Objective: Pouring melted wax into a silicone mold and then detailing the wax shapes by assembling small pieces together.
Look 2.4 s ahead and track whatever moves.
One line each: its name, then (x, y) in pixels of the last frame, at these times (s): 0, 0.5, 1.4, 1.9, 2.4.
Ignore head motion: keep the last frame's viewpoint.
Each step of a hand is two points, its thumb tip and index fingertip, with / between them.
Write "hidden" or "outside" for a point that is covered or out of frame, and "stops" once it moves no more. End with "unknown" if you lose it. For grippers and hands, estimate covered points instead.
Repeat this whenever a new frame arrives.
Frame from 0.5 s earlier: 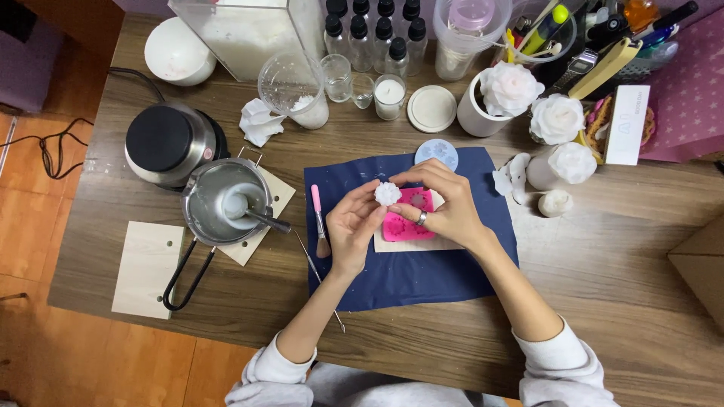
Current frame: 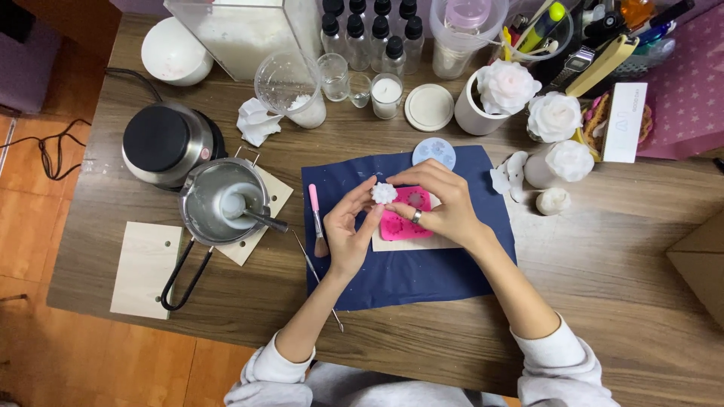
right hand: (387, 203)/(388, 183) (389, 201)/(389, 192) (391, 205)/(390, 204) (389, 202)/(389, 203) (385, 203)/(386, 199)

